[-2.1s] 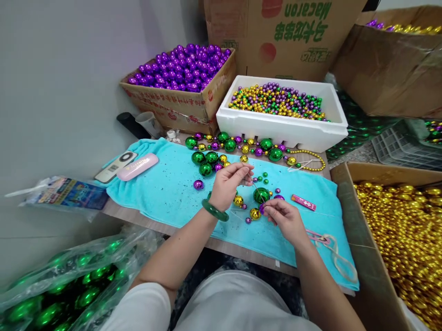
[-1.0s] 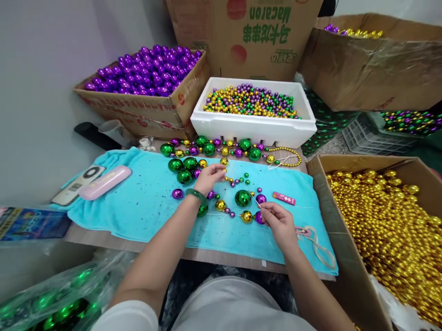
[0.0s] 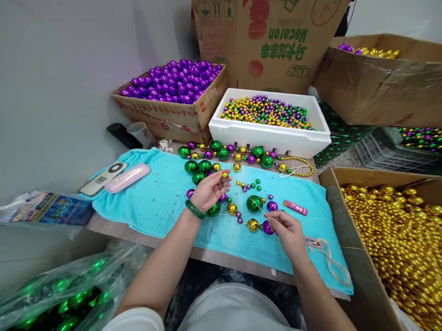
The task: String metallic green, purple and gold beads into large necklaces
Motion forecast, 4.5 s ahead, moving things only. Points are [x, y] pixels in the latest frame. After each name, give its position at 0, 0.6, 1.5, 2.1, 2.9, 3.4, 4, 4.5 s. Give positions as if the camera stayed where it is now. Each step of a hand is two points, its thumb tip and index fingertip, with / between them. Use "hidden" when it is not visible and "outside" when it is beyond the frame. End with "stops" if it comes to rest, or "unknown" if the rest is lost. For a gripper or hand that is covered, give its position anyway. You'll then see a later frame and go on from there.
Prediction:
long beading needle: [254, 203] [246, 196] [235, 207] [229, 208] [230, 208] [231, 211] [234, 199] [250, 199]
partly strung bead necklace: [239, 216] [239, 216] [239, 216] [239, 216] [239, 216] [239, 216] [239, 216] [241, 237]
small gold bead: [225, 176] [263, 212] [248, 216] [243, 220] [243, 221] [244, 225] [252, 233] [252, 236]
large green bead: [199, 177] [200, 178] [203, 179] [200, 182] [209, 191] [210, 200] [243, 230] [249, 277]
left hand: [222, 174]/[228, 171] [216, 177]/[220, 176] [199, 176]/[203, 169] [197, 174]/[202, 174] [212, 189]/[206, 180] [223, 202]/[211, 186] [242, 204]/[242, 204] [258, 208]/[262, 207]
right hand: [267, 217]/[265, 218] [264, 216]/[265, 217] [251, 219]/[252, 224] [246, 223]/[247, 228] [245, 225]/[246, 229] [246, 229]/[248, 231] [255, 231]/[258, 225] [258, 231]/[257, 231]

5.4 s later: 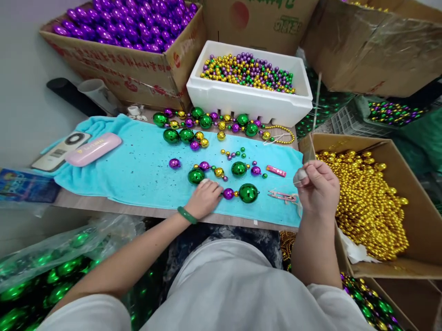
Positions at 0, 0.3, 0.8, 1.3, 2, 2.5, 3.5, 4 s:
long beading needle: [316, 115] [334, 129] [260, 159] [250, 170] [240, 171] [240, 171] [242, 161] [248, 161]
partly strung bead necklace: [219, 175] [204, 160] [217, 147] stops
small gold bead: [236, 194] [208, 183] hidden hidden [207, 183] stops
large green bead: [248, 193] [222, 183] [218, 174] stops
small purple bead: [233, 154] [233, 154] [233, 153] [225, 143] [207, 142] [206, 141] [248, 169] [257, 166]
left hand: [224, 197]/[226, 193] [188, 185]/[198, 184] [229, 157]/[230, 158] [227, 144]/[228, 143] [205, 144]/[209, 138] [202, 143]/[209, 138] [226, 142]/[227, 133] [221, 128]/[230, 129]
right hand: [308, 165]/[306, 168] [325, 168]/[324, 170] [265, 168]/[263, 169] [262, 175]/[259, 177] [251, 179]/[249, 182] [252, 179]/[250, 182] [252, 173]/[250, 176] [260, 171]/[258, 175]

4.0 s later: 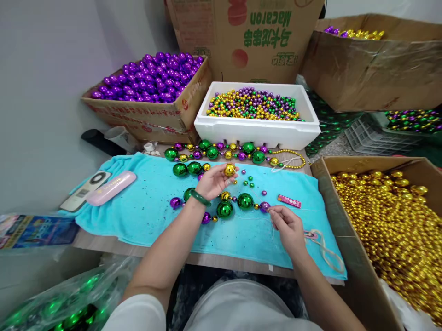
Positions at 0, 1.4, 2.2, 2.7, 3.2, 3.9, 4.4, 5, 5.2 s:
long beading needle: [256, 199] [250, 201] [265, 194] [249, 198] [243, 199] [240, 200] [228, 208] [230, 215] [230, 215]
small purple bead: [266, 206] [262, 210] [276, 207] [263, 212] [254, 213] [253, 215] [243, 221] [246, 227] [248, 227]
medium gold bead: [229, 170] [252, 202] [266, 197] [253, 203] [248, 204] [248, 205] [237, 212] [238, 219] [240, 218]
small green bead: hidden [247, 185] [243, 171] [225, 174] [240, 198] [238, 199] [227, 209] [229, 217] [231, 217]
medium purple bead: [175, 202] [175, 202] [175, 202] [175, 202] [175, 202] [176, 203] [187, 200] [194, 202] [194, 203]
left hand: [226, 165]/[235, 164] [246, 212]/[253, 196] [243, 169]/[245, 169] [222, 172]/[227, 170] [238, 192]/[242, 190] [180, 200]/[179, 195] [183, 199]/[189, 190] [194, 203]/[197, 192] [195, 202]/[197, 191]
right hand: [270, 211]/[268, 213] [265, 213]/[265, 216] [279, 211]/[276, 214] [267, 216]/[265, 218] [256, 216]/[258, 218] [255, 217]/[257, 218] [248, 224]/[250, 226] [251, 229]/[253, 231] [253, 228]/[254, 231]

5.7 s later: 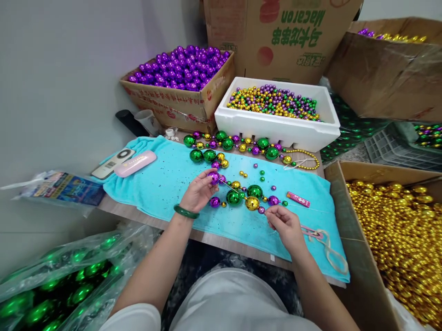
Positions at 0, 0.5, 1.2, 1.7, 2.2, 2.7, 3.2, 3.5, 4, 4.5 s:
long beading needle: [245, 198] [245, 198] [248, 199] [247, 201] [253, 190] [265, 183] [284, 155] [411, 134] [290, 193] [267, 198]
partly strung bead necklace: [229, 183] [229, 183] [229, 183] [229, 183] [240, 196] [242, 208] [238, 188] [237, 187] stops
large green bead: [233, 197] [233, 197] [233, 197] [233, 197] [233, 197] [233, 197] [238, 206] [228, 204] [211, 200] [211, 200]
small purple bead: [261, 210] [261, 210] [262, 211] [260, 213] hidden hidden hidden [254, 208] [224, 203] [224, 203]
medium gold bead: [252, 203] [252, 204] [253, 204] [252, 206] [256, 226] [250, 223] [257, 214] [263, 207] [232, 204] [232, 204]
small green bead: [244, 197] [245, 197] [245, 198] [244, 199] [254, 218] [260, 215] [267, 211] [273, 209] [242, 205] [242, 205]
medium purple bead: [214, 178] [214, 179] [228, 183] [236, 192] [249, 189] [259, 216] [262, 216] [282, 211] [251, 206] [251, 206]
left hand: [213, 177]/[216, 169] [213, 178]/[216, 171] [227, 181]/[232, 172] [234, 188]/[239, 179] [255, 181]/[259, 181] [271, 165]/[274, 169] [275, 231]/[281, 205] [240, 217]/[243, 207] [230, 187]/[230, 184] [242, 169]/[246, 167]
right hand: [266, 213]/[266, 216] [267, 214]/[267, 218] [266, 213]/[267, 218] [265, 213]/[265, 217] [270, 207]/[268, 202] [266, 200]/[264, 199] [290, 196]/[285, 196] [361, 199]/[355, 200] [307, 204]/[303, 200] [278, 209]/[274, 210]

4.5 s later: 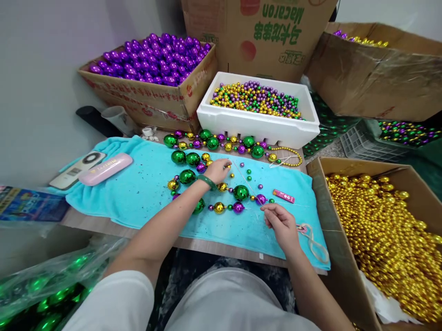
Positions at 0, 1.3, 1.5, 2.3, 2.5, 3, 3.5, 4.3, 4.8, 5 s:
long beading needle: [254, 200] [242, 196] [244, 194] [253, 188] [251, 193] [245, 196] [245, 196] [243, 186] [263, 172] [264, 175]
small gold bead: [228, 166] [221, 167] [240, 186] [261, 200] [259, 203] [256, 207] [258, 208] [257, 204] [275, 197] [272, 192]
large green bead: [193, 159] [193, 159] [193, 159] [194, 157] [198, 154] [213, 168] [215, 169] [249, 193] [269, 185] [267, 180]
left hand: [229, 169]/[232, 168] [225, 171]/[219, 163] [241, 189]/[236, 176] [199, 165]/[195, 151] [205, 156]/[201, 149] [206, 163]/[218, 166] [210, 164]/[219, 167] [253, 208]/[254, 181] [223, 173]/[228, 170] [229, 175]/[231, 172]
right hand: [264, 210]/[261, 210] [256, 211]/[255, 213] [254, 208]/[254, 209] [264, 206]/[264, 207] [262, 208]/[262, 209] [261, 212]/[259, 213] [263, 213]/[261, 214] [257, 207]/[258, 209] [275, 199]/[275, 201] [273, 196]/[273, 199]

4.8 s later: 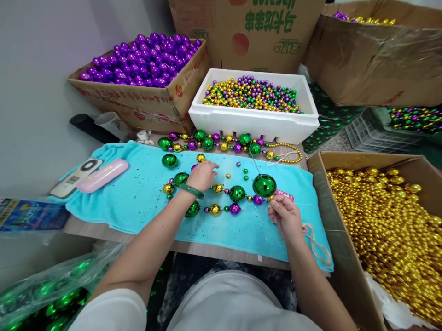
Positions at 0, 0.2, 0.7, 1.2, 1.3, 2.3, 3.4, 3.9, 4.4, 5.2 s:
long beading needle: [258, 172] [259, 175] [268, 170] [270, 170] [269, 171] [243, 189] [238, 193] [237, 192] [248, 179] [241, 192]
small gold bead: [271, 198] [267, 193] [277, 192] [279, 191] [278, 192] [259, 207] [254, 210] [251, 208] [262, 204] [257, 208]
large green bead: [264, 186] [263, 179] [273, 178] [277, 176] [276, 176] [249, 200] [241, 203] [239, 202] [255, 194] [248, 200]
small purple bead: [238, 165] [238, 165] [238, 165] [238, 165] [239, 165] [217, 165] [212, 170] [223, 185] [249, 180] [236, 187]
medium gold bead: [201, 158] [201, 158] [201, 158] [201, 158] [201, 158] [201, 158] [201, 158] [201, 158] [201, 156] [210, 163]
left hand: [218, 174]/[223, 171] [225, 175]/[228, 172] [230, 173]/[232, 171] [234, 166]/[237, 162] [238, 167]/[242, 165] [216, 166]/[219, 160] [211, 171]/[211, 167] [225, 180]/[222, 175] [207, 159]/[209, 156] [207, 160]/[214, 159]
right hand: [271, 200]/[272, 202] [269, 197]/[270, 199] [278, 196]/[277, 197] [280, 195]/[279, 197] [279, 195]/[278, 197] [263, 213]/[263, 215] [257, 215]/[258, 218] [253, 212]/[255, 215] [263, 207]/[264, 209] [260, 212]/[260, 214]

